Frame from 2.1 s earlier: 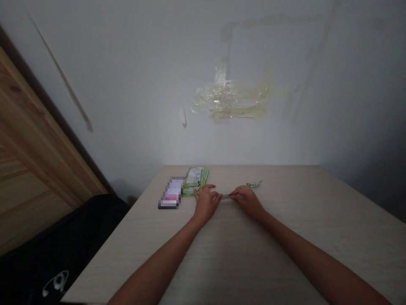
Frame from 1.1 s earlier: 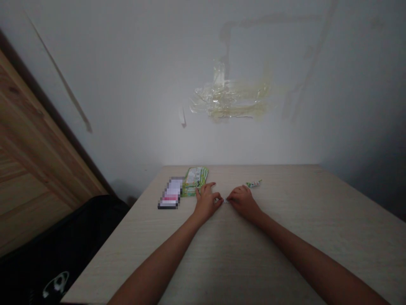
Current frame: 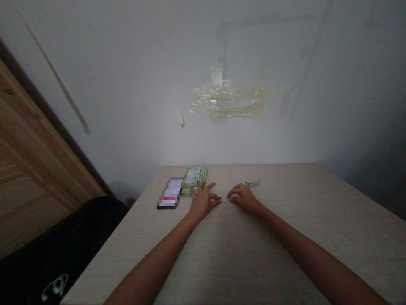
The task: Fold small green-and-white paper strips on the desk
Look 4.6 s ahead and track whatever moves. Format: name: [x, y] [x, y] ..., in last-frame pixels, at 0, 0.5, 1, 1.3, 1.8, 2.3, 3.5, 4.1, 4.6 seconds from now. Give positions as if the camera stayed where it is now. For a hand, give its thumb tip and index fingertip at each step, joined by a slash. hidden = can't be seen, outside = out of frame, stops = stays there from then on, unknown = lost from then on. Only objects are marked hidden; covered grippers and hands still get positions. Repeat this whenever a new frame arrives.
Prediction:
left hand: [221, 202]/[220, 200] [221, 203]/[223, 200] [226, 207]/[229, 205] [225, 205]/[229, 201] [225, 204]/[227, 202] [225, 205]/[227, 202] [223, 202]/[225, 197] stops
right hand: [231, 198]/[228, 197] [232, 197]/[230, 198] [234, 196]/[229, 194] [234, 196]/[229, 195] [231, 197]/[227, 195] [230, 196]/[226, 193] [232, 194]/[227, 191] [230, 192]/[226, 189] [230, 192]/[227, 187]

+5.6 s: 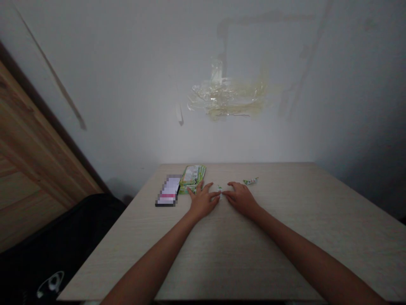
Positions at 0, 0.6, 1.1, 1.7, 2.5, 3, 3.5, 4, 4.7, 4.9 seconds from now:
left hand: [220, 198]/[221, 194] [221, 200]/[220, 195] [220, 198]/[220, 194] [220, 198]/[220, 194] [219, 199]/[220, 192] [218, 197]/[214, 189] [219, 197]/[214, 192] [221, 199]/[218, 193] [222, 197]/[223, 188] [222, 195]/[224, 189]
right hand: [228, 196]/[223, 193] [228, 199]/[225, 198] [227, 201]/[223, 202] [225, 205]/[222, 208] [228, 198]/[222, 194] [227, 199]/[222, 195] [227, 197]/[222, 195] [226, 195]/[224, 192] [227, 191]/[228, 192] [227, 191]/[228, 192]

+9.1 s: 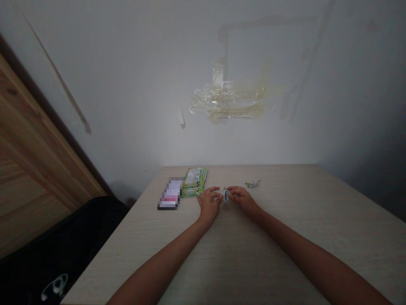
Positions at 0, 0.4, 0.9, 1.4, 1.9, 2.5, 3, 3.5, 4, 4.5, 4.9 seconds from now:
green-and-white folded paper strip: [226, 196] [226, 195] [226, 195] [225, 196] [226, 196] [225, 194] [226, 194] [221, 191] stops
green-and-white folded paper strip: [253, 185] [253, 185] [253, 185] [253, 185] [253, 185] [253, 185] [253, 185] [253, 185] [246, 186] [236, 189] [235, 193]
right hand: [228, 195]/[227, 197] [228, 196]/[228, 197] [228, 197]/[227, 197] [228, 197]/[227, 197] [229, 197]/[227, 197] [229, 195]/[228, 196] [229, 195]/[228, 192] [235, 191]/[232, 185] [246, 189]/[244, 183] [236, 197]/[234, 181] [233, 201]/[232, 185]

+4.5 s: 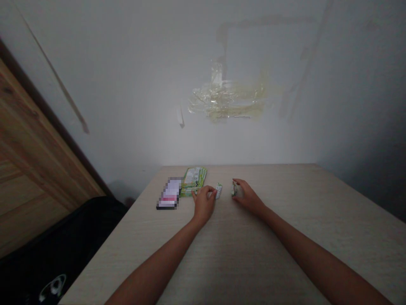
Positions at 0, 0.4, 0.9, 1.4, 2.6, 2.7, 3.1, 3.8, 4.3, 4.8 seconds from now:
green-and-white folded paper strip: [235, 189] [234, 192] [229, 195] [227, 196] [225, 197] [225, 197] [226, 195] [230, 193] stops
left hand: [215, 192]/[216, 193] [216, 192]/[216, 193] [218, 193]/[218, 195] [219, 193]/[219, 194] [220, 194]/[220, 196] [220, 194]/[220, 196] [220, 195]/[221, 196] [222, 198]/[221, 191] stops
right hand: [235, 197]/[233, 180] [232, 200]/[231, 185] [227, 206]/[226, 186] [225, 207]/[225, 187] [226, 205]/[225, 190] [226, 206]/[225, 190] [226, 204]/[225, 189] [229, 196]/[229, 190] [230, 199]/[229, 190] [230, 199]/[230, 193]

